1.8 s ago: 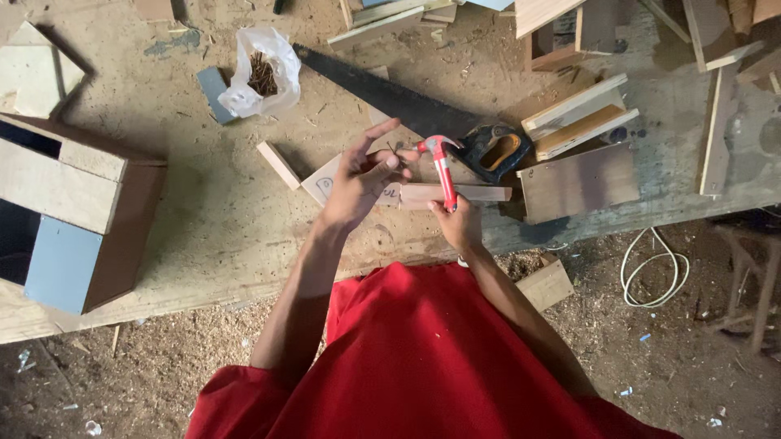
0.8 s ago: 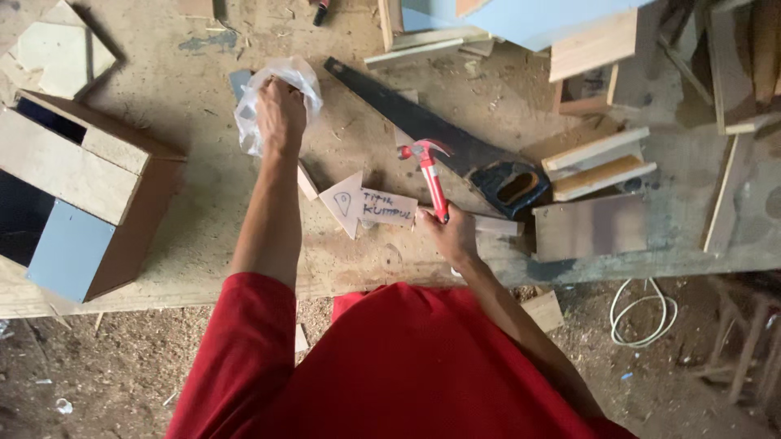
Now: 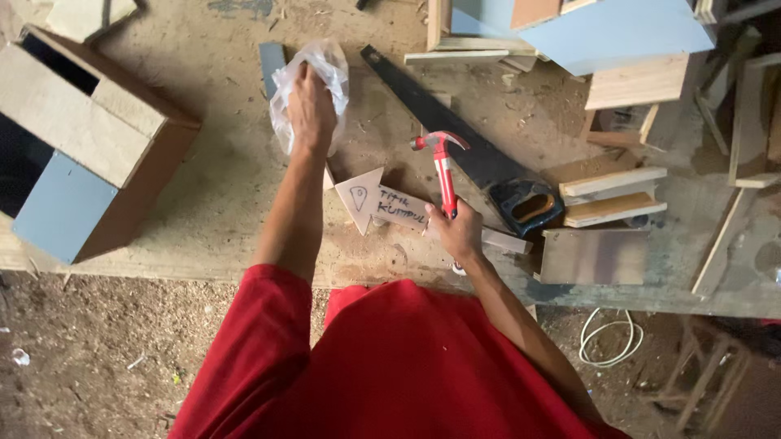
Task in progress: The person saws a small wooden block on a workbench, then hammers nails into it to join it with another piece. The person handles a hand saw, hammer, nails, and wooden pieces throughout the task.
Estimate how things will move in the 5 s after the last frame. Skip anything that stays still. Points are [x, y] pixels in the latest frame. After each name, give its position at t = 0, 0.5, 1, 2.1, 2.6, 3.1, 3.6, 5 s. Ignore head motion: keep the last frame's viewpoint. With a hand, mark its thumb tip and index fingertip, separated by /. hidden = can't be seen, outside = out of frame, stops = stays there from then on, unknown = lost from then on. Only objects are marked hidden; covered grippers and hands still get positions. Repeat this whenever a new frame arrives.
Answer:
red claw hammer: [444, 174] [443, 177] [447, 174] [492, 199] [499, 197] [508, 203] [493, 204] [489, 205]
left hand: [324, 90]/[321, 69] [335, 84]/[323, 69] [314, 90]/[311, 74] [423, 179]/[430, 176] [435, 227]/[439, 219] [439, 223]/[440, 218] [439, 226]/[434, 214] [436, 227]/[439, 221]
right hand: [429, 207]/[443, 214] [429, 209]/[443, 213] [432, 209]/[446, 216] [464, 228]/[477, 233] [463, 227]/[482, 232] [466, 228]/[483, 235] [461, 234]/[476, 241] [459, 235]/[476, 241]

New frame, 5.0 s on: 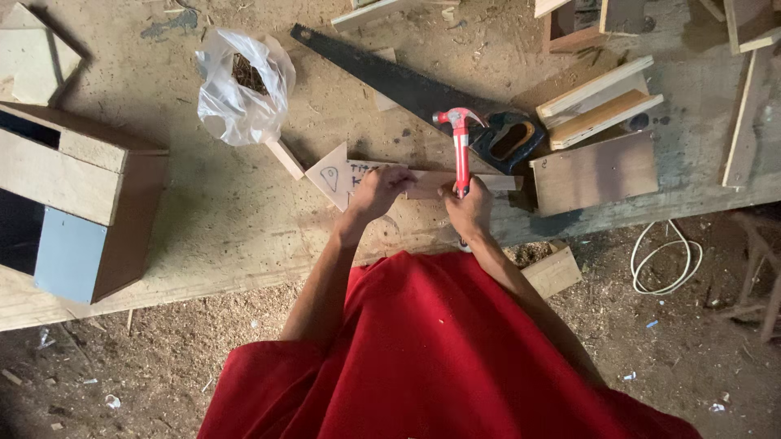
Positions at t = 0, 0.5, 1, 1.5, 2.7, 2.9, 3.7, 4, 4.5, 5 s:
red claw hammer: [461, 150] [462, 150] [451, 151] [449, 147] [443, 154] [446, 152] [450, 161] [431, 158] [426, 155] [424, 154]
left hand: [410, 185]/[412, 179] [410, 184]/[414, 176] [404, 177]/[409, 169] [403, 177]/[409, 168] [412, 183]/[417, 170] [411, 182]/[418, 169] [409, 174]/[402, 156] [409, 173]/[408, 166] [407, 175]/[406, 164] [408, 173]/[406, 160]
right hand: [439, 189]/[457, 191] [439, 189]/[456, 191] [428, 199]/[452, 179] [430, 197]/[454, 180] [434, 194]/[450, 181] [436, 192]/[450, 181] [443, 199]/[457, 177] [441, 193]/[449, 167] stops

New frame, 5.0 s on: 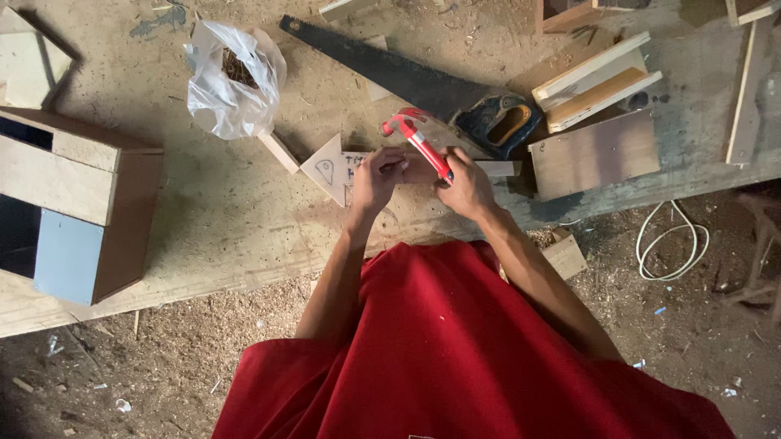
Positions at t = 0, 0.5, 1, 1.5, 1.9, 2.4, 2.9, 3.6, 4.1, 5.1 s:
red claw hammer: [420, 144] [421, 143] [420, 141] [444, 146] [488, 156] [491, 157] [446, 184] [444, 186] [448, 185] [454, 182]
left hand: [404, 163]/[401, 150] [408, 170]/[406, 159] [409, 172]/[406, 155] [409, 170]/[405, 149] [411, 171]/[412, 152] [410, 171]/[413, 161] [409, 170]/[406, 151] stops
right hand: [433, 188]/[443, 155] [435, 185]/[441, 154] [437, 181]/[442, 157] [440, 186]/[455, 169] [472, 191]/[486, 183] [474, 193]/[484, 187] [453, 214]/[465, 211] [450, 212]/[463, 211] [453, 212]/[465, 213] [458, 210]/[469, 211]

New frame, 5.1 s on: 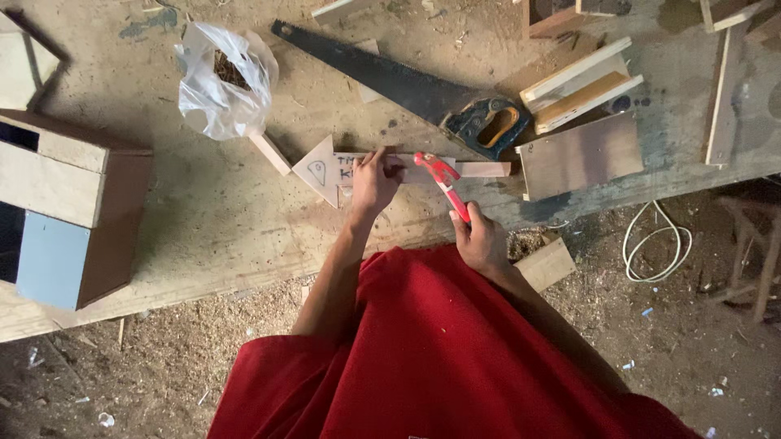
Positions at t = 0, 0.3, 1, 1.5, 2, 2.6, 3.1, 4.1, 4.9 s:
red claw hammer: [447, 187] [448, 188] [461, 174] [446, 181] [443, 188] [439, 188] [426, 190] [439, 188] [434, 187]

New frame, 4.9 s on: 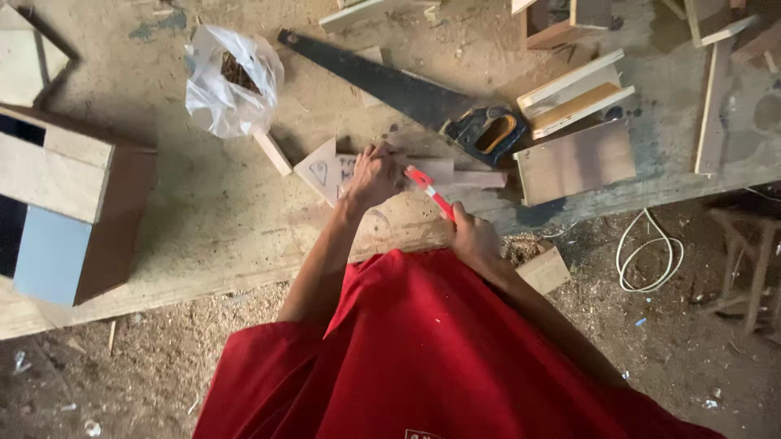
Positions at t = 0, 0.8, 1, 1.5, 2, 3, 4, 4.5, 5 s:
red claw hammer: [432, 191] [440, 188] [437, 184] [449, 182] [433, 188] [427, 191] [427, 189] [431, 191] [429, 183]

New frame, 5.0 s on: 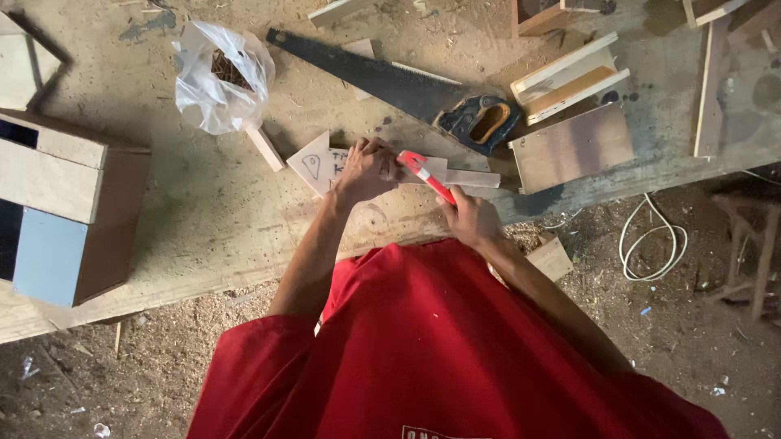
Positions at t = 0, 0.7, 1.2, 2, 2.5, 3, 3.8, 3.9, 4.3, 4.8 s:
red claw hammer: [426, 176] [422, 176] [425, 179] [420, 168] [423, 178] [437, 163] [449, 161] [451, 160] [469, 138] [479, 110]
wooden arrow sign on a stick: [370, 169] [370, 169] [370, 169] [370, 169] [370, 169] [370, 169] [370, 169] [370, 169] [371, 170] [361, 153]
small rectangular plywood piece: [419, 169] [416, 167] [417, 163] [414, 164] [418, 163] [415, 165] [416, 166] [416, 166] [413, 168] [405, 150]
left hand: [394, 185]/[393, 160] [390, 181]/[390, 157] [393, 178]/[392, 150] [394, 173]/[384, 167] [391, 181]/[394, 151] [397, 171]/[390, 151] [388, 163]/[391, 151] [386, 163]/[391, 149] [386, 192]/[387, 143] [362, 169]/[354, 131]
right hand: [440, 202]/[449, 195] [436, 201]/[449, 197] [442, 200]/[451, 193] [442, 199]/[449, 193] [438, 202]/[446, 193] [446, 191]/[460, 194] [456, 188]/[468, 193] [458, 187]/[470, 192] [473, 170]/[486, 175] [495, 139]/[506, 135]

